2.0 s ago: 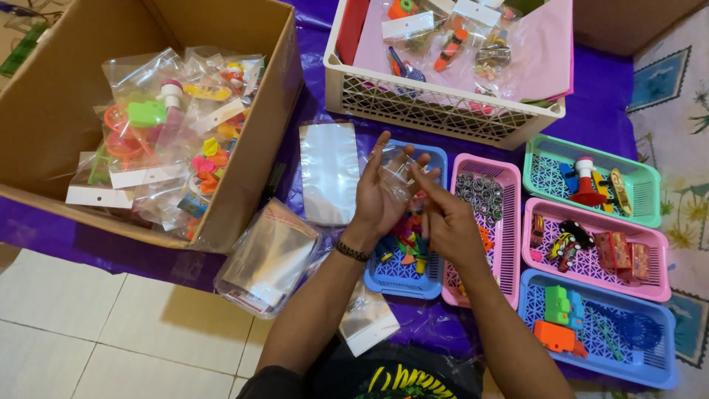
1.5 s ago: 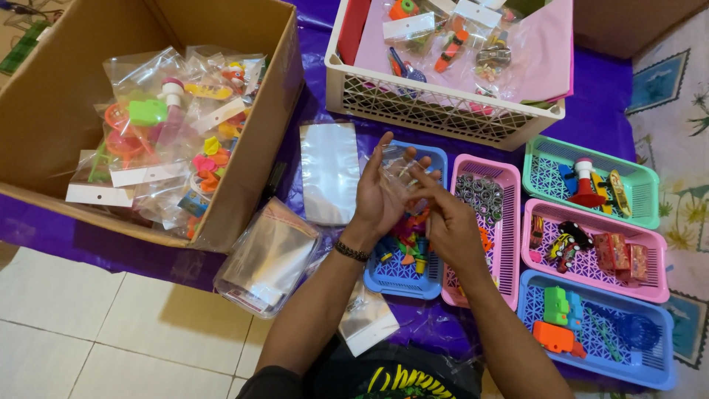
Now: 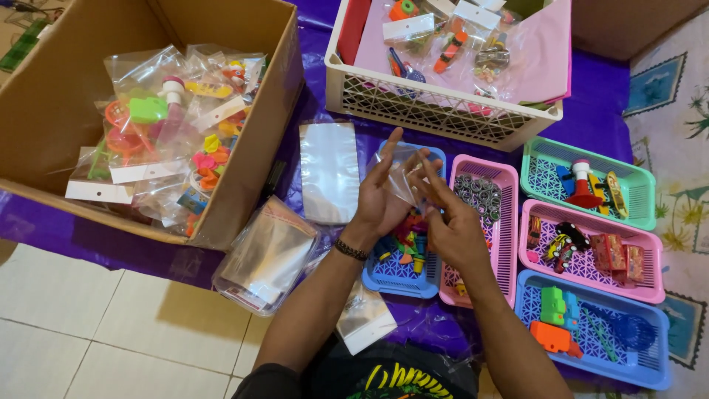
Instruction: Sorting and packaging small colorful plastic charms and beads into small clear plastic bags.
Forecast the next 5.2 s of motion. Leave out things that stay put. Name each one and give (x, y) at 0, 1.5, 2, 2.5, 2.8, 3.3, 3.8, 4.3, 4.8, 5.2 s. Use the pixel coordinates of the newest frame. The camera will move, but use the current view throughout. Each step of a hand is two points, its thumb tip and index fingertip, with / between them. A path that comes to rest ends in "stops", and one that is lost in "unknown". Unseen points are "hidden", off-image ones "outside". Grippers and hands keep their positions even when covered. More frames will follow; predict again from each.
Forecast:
small clear plastic bag: (400, 173) (401, 181) (396, 174) (372, 161) (352, 151) (358, 152) (365, 155) stops
left hand: (387, 154)/(399, 130) (388, 151)/(397, 140) (388, 150)/(392, 147) (354, 139)/(361, 137) (326, 133)/(336, 132) (334, 135)/(344, 134) (345, 138)/(355, 138) stops
right hand: (435, 213)/(423, 161) (427, 225)/(415, 169) (427, 223)/(413, 171) (439, 208)/(423, 183) (419, 179)/(414, 170) (402, 165)/(398, 163) (391, 167)/(388, 161) (413, 155)/(409, 152) (413, 175)/(410, 169) (407, 178)/(407, 175)

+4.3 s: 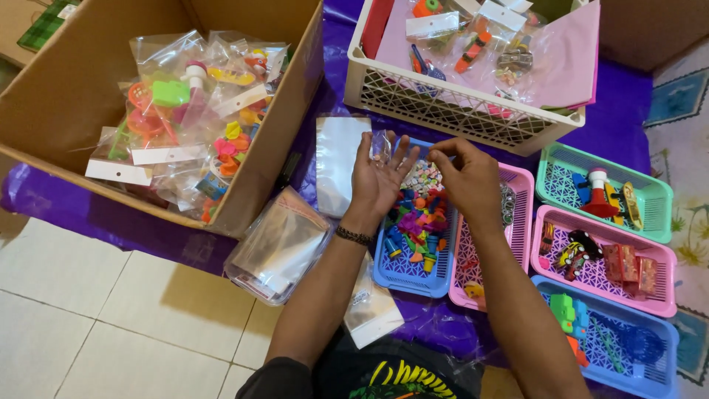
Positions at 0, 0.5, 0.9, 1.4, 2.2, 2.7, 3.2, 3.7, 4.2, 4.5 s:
small clear plastic bag: (381, 152) (381, 151) (382, 152) (396, 163) (389, 156) (389, 155) (386, 151) stops
right hand: (434, 155)/(430, 151) (430, 175)/(427, 169) (423, 178)/(423, 175) (428, 179)/(429, 175) (410, 168)/(409, 166) (408, 166)/(398, 157) (411, 166)/(399, 157) (447, 163)/(440, 157) (452, 176)/(439, 171) (435, 177)/(433, 172)

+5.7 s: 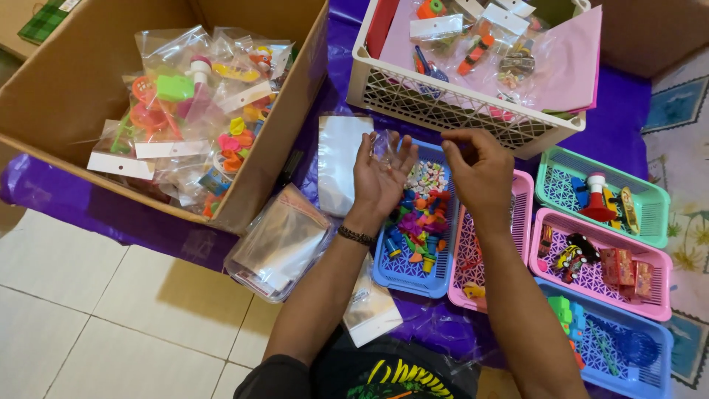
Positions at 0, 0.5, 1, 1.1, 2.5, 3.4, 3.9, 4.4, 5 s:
right hand: (446, 144)/(442, 135) (446, 167)/(441, 162) (446, 177)/(439, 176) (447, 178)/(439, 175) (425, 155)/(418, 147) (409, 187)/(405, 184) (400, 199)/(405, 188) (438, 164)/(432, 157) (427, 154)/(425, 148)

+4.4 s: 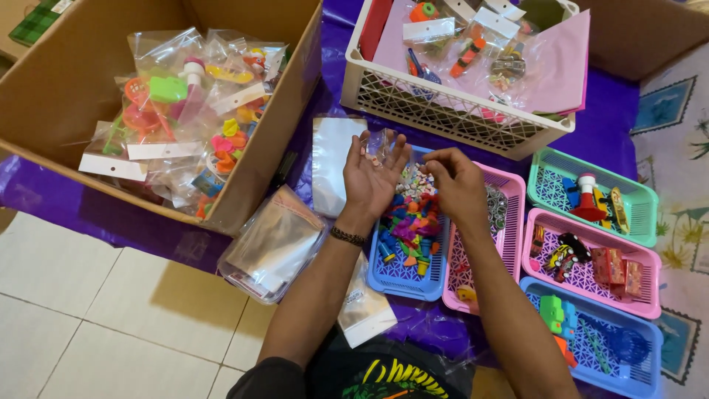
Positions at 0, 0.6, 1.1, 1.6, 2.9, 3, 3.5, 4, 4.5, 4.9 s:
right hand: (431, 164)/(425, 157) (419, 154)/(417, 147) (418, 157)/(422, 160) (431, 167)/(430, 161) (427, 161)/(422, 154) (418, 160)/(410, 156) (443, 159)/(438, 152) (428, 185)/(429, 181) (441, 162)/(433, 153) (422, 160)/(420, 153)

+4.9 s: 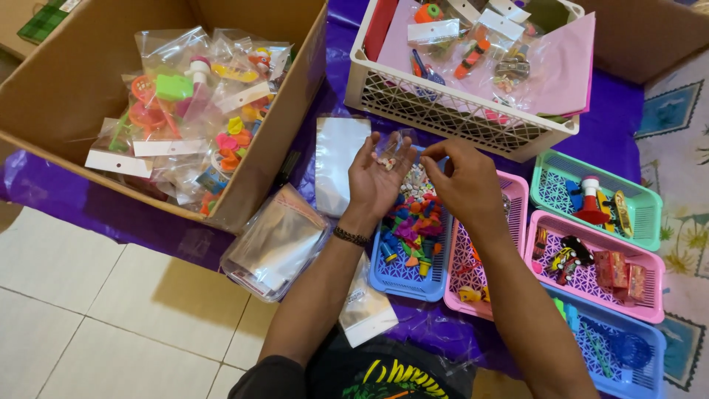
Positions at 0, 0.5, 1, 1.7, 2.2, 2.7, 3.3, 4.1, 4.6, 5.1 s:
small clear plastic bag: (389, 153) (385, 149) (385, 151) (390, 153) (392, 154) (416, 169) (457, 208) (443, 241) (443, 260) (440, 273)
bunch of small pastel beads: (387, 163) (381, 158) (382, 159) (384, 162) (389, 161) (409, 166) (450, 211) (435, 257) (428, 286) (429, 304)
thin clear adhesive backing strip: hidden hidden hidden hidden hidden hidden hidden (482, 205) (461, 230) (458, 227)
left hand: (369, 139)/(377, 137) (368, 139)/(375, 136) (360, 138)/(377, 132) (369, 143)/(378, 134) (371, 142)/(381, 133) (381, 142)/(397, 131) (443, 180)/(465, 161) (427, 238)/(423, 235) (427, 265)/(423, 256) (443, 283)/(436, 269)
right hand: (424, 160)/(423, 153) (437, 138)/(433, 134) (425, 182)/(427, 172) (437, 165)/(439, 158) (437, 173)/(436, 164) (444, 181)/(443, 176) (521, 192)/(503, 199) (479, 248)/(477, 244) (490, 263)/(490, 243) (468, 261)/(463, 240)

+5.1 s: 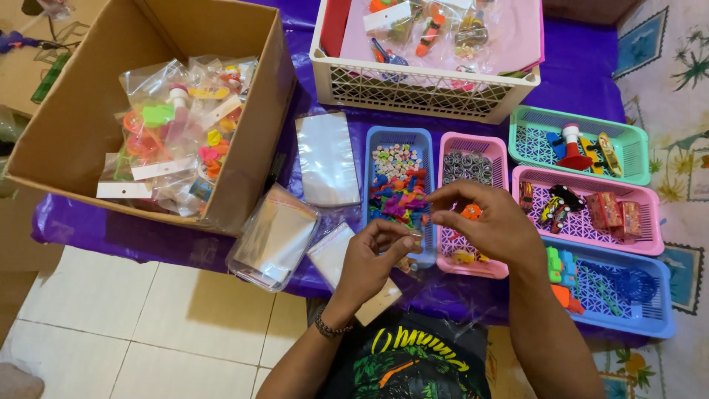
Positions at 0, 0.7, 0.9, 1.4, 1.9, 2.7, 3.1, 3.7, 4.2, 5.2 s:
small clear plastic bag: (410, 233) (404, 216) (403, 218) (407, 220) (412, 236) (424, 293) (421, 300) (424, 313) (422, 294) (421, 302)
bunch of small pastel beads: (404, 263) (396, 241) (402, 243) (407, 246) (413, 255) (418, 317) (410, 323) (410, 335) (408, 311) (404, 315)
thin clear adhesive backing strip: (423, 189) (417, 184) (408, 182) (411, 189) (416, 214) hidden hidden hidden (482, 293) hidden
left hand: (414, 241)/(409, 231) (381, 220)/(377, 224) (385, 226)/(380, 229) (403, 217)/(412, 216) (417, 231)/(419, 219) (433, 273)/(433, 281) (429, 281)/(438, 273) (437, 298)/(443, 285) (418, 281)/(421, 276) (419, 283)/(420, 278)
right hand: (431, 217)/(425, 199) (431, 218)/(431, 204) (438, 207)/(435, 207) (444, 212)/(436, 209) (443, 225)/(435, 227) (433, 256)/(431, 243) (435, 270)/(433, 263) (445, 280)/(446, 281) (508, 284)/(507, 276) (449, 306)/(453, 274)

